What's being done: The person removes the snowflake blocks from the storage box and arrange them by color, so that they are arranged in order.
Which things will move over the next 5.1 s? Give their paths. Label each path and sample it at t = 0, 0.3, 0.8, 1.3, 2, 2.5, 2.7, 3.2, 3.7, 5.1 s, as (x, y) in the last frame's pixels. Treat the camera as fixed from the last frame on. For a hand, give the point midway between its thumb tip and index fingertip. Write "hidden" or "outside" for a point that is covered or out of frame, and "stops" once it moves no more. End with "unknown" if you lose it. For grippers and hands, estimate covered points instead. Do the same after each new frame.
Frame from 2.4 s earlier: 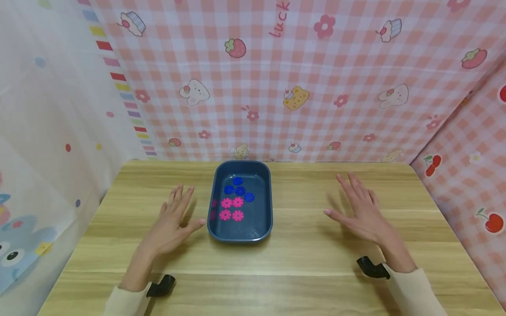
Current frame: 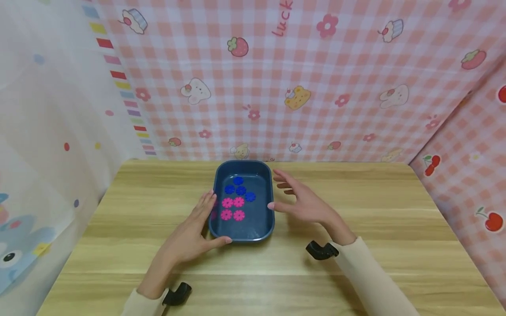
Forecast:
blue snowflake block: (251, 197) (251, 197) (251, 197) (251, 197) (251, 197) (250, 195) (250, 196) (248, 194) (247, 189) (268, 184)
right hand: (269, 184) (263, 181) (258, 178) (250, 184) (246, 193) (247, 196) (248, 197) (247, 194) (244, 190) (267, 177)

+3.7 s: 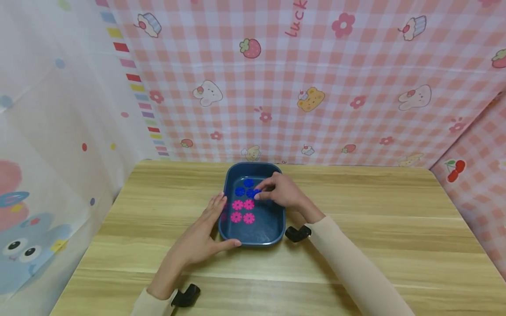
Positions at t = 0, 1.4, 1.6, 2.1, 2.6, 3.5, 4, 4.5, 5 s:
blue snowflake block: (257, 191) (279, 187) (284, 187) (296, 187) (311, 186) (313, 196) stops
right hand: (254, 193) (278, 181) (283, 181) (295, 182) (309, 183) (313, 193) (313, 190) (309, 186) (299, 184)

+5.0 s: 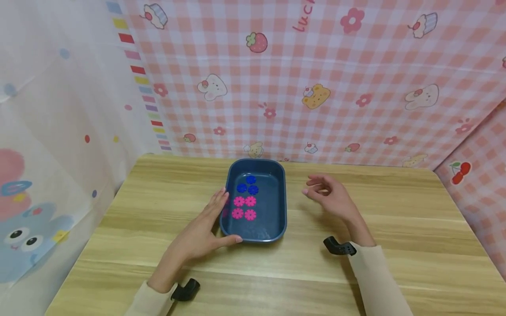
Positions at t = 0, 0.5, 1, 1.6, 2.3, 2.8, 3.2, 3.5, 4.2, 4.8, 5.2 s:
right hand: (302, 182) (286, 179) (273, 177) (254, 174) (248, 178) (248, 181) (250, 185) (251, 188) (252, 187) (249, 184) (250, 183)

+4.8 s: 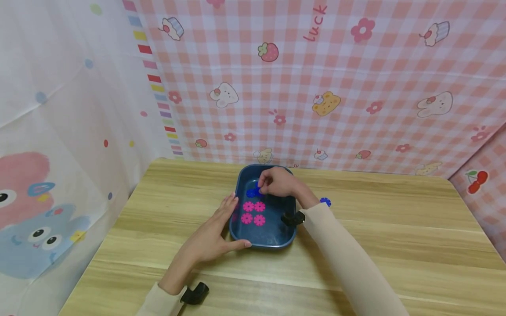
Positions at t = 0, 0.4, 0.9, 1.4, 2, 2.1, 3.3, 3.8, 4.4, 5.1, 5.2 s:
blue snowflake block: (258, 192) (258, 191) (265, 196) (273, 199) (297, 196) (300, 195) (336, 201) stops
right hand: (259, 189) (259, 188) (266, 193) (277, 197) (299, 194) (301, 194) (337, 199) (338, 201) (340, 201) (332, 194) (331, 193)

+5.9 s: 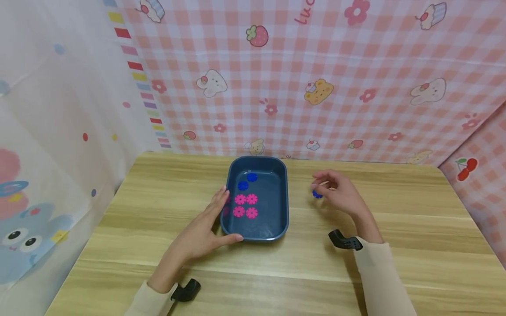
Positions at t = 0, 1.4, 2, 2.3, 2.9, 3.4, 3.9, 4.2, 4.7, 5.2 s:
blue snowflake block: (243, 186) (243, 186) (243, 186) (243, 186) (243, 186) (242, 186) (243, 187) (242, 188) (239, 184) (239, 175)
right hand: (309, 181) (264, 168) (249, 171) (246, 172) (242, 183) (242, 183) (244, 185) (244, 186) (241, 181) (241, 171)

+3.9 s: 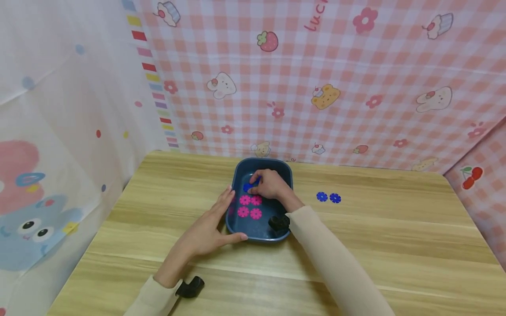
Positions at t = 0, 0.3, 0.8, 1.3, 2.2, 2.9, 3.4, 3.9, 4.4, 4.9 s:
blue snowflake block: (247, 188) (247, 189) (244, 185) (244, 176) (264, 170) (285, 181) (306, 181) (328, 185) (341, 191) (348, 197)
right hand: (249, 186) (249, 187) (246, 182) (246, 172) (266, 168) (286, 177) (306, 180) (327, 182) (340, 188) (347, 194)

